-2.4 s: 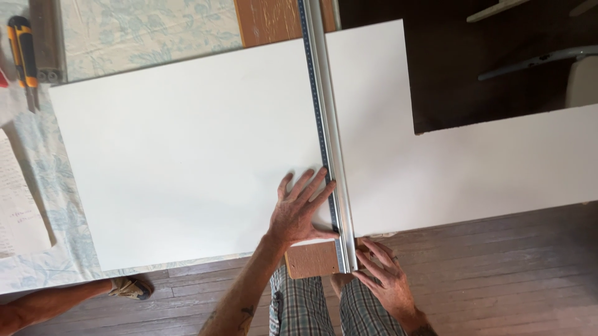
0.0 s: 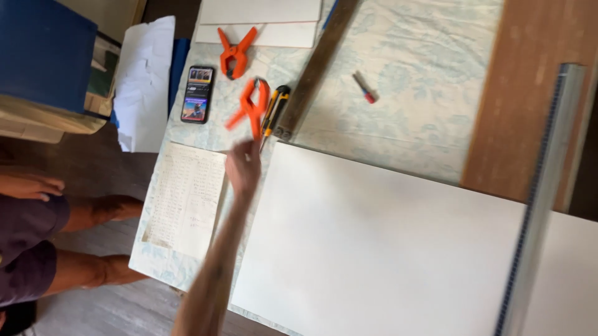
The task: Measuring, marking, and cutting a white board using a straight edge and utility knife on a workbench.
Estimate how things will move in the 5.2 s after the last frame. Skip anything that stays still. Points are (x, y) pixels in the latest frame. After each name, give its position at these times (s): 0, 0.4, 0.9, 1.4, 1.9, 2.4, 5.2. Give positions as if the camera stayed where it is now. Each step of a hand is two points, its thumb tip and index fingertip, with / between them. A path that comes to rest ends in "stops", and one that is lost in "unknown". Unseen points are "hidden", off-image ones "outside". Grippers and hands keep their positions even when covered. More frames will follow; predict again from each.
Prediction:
orange spring clamp: (253, 105) (370, 319) outside outside outside outside hidden
orange spring clamp: (235, 53) (235, 53) hidden hidden hidden hidden (358, 80)

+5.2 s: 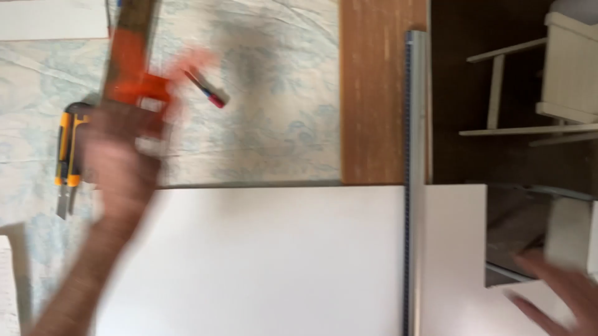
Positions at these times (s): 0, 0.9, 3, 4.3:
orange spring clamp: (149, 89) outside (595, 202) (432, 150)
left hand: (167, 128)/(173, 121) (441, 228)/(434, 203) (438, 221)/(428, 197) (434, 222)/(423, 196)
right hand: (503, 286)/(506, 234) outside/(591, 192) outside/(581, 203) (444, 164)/(448, 154)

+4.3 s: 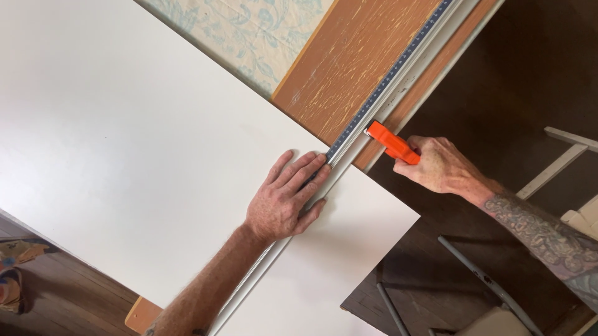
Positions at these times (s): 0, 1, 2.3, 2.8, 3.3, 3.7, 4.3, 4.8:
black and yellow utility knife: outside outside outside outside outside (298, 299) (320, 217) (323, 207)
left hand: (324, 201)/(333, 168) (324, 203)/(330, 169) (324, 209)/(328, 173) outside outside (266, 238)/(281, 234) (290, 212)/(316, 183) (292, 210)/(316, 181)

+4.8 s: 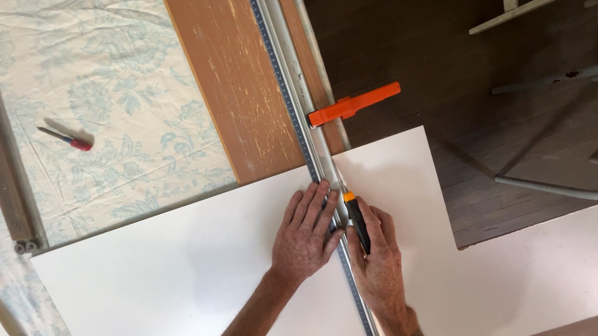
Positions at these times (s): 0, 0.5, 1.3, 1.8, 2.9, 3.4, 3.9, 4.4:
black and yellow utility knife: (354, 213) (363, 210) outside outside outside outside outside outside
left hand: (346, 230)/(336, 193) (347, 229)/(338, 191) outside/(361, 297) outside/(361, 302) (367, 335)/(360, 287) stops
right hand: (352, 230)/(360, 199) (357, 230)/(364, 200) outside outside outside outside outside outside

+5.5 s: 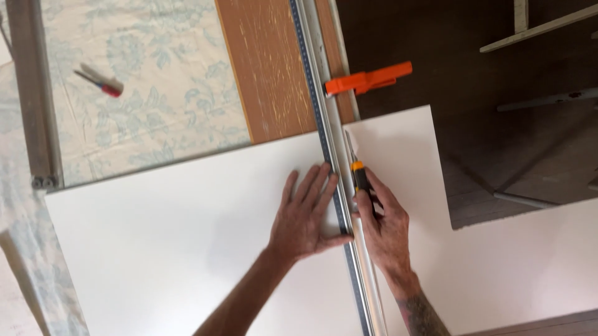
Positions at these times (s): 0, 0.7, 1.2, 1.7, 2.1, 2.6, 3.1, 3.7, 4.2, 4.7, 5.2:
black and yellow utility knife: (361, 179) (358, 171) (403, 200) outside outside (449, 325) (438, 331) (376, 204) (357, 172) stops
left hand: (356, 240)/(337, 175) (357, 235)/(336, 172) (357, 235)/(336, 173) (358, 276)/(344, 205) (350, 270)/(341, 197) (351, 270)/(339, 196) (355, 273)/(337, 197) (359, 280)/(342, 204) stops
right hand: (360, 195)/(364, 172) (357, 184)/(357, 160) (411, 202)/(406, 181) outside outside (437, 335)/(443, 324) outside/(437, 313) (377, 220)/(380, 184) (358, 188)/(359, 151) (356, 188)/(352, 153) (354, 189)/(351, 152)

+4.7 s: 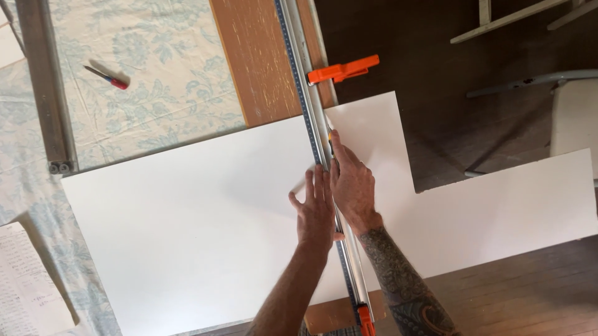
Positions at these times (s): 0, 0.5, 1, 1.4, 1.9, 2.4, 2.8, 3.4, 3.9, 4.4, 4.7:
black and yellow utility knife: (333, 143) (332, 146) (335, 143) (334, 144) (334, 154) (341, 183) (346, 210) (355, 247) (363, 279) (370, 306) (373, 324)
left hand: (340, 240)/(328, 176) (339, 238)/(325, 176) (341, 239)/(326, 176) (341, 239)/(326, 175) (339, 238)/(325, 175) (339, 238)/(323, 175) (336, 238)/(322, 175) (336, 237)/(321, 174) (338, 236)/(320, 170) stops
right hand: (335, 162)/(331, 133) (333, 162)/(330, 132) (335, 164)/(331, 133) (335, 165)/(332, 134) (336, 173)/(332, 143) (342, 198)/(339, 170) (347, 227)/(344, 198) (355, 263)/(352, 234) (363, 291)/(362, 265) (370, 325)/(369, 296) outside/(374, 313)

